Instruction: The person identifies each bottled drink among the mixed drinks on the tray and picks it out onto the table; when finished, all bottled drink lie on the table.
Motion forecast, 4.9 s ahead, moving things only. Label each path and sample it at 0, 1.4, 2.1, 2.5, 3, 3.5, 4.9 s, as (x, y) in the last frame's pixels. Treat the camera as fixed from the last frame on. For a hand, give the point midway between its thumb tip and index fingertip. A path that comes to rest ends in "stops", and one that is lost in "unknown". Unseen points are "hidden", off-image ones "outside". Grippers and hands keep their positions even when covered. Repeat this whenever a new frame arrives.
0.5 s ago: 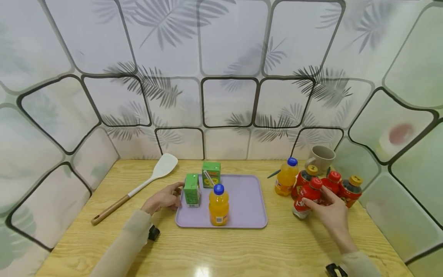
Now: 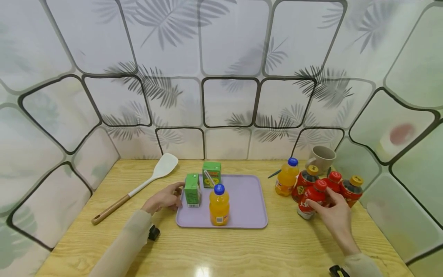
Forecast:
orange juice bottle with blue cap: (219, 206) (219, 206) (219, 206) (219, 206) (219, 206) (219, 206) (235, 203)
right hand: (317, 193) (325, 187) (282, 189) (262, 192) (236, 198) (226, 192) (235, 192)

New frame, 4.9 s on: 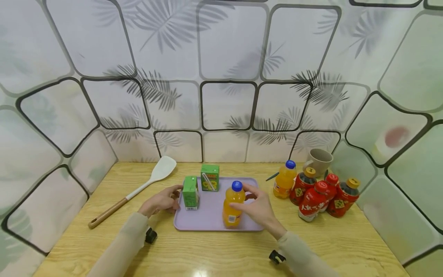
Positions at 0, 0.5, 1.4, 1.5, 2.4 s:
orange juice bottle with blue cap: (234, 205) (257, 197) (283, 196) (284, 196) (291, 197)
right hand: (233, 194) (258, 186) (284, 184) (285, 185) (292, 184)

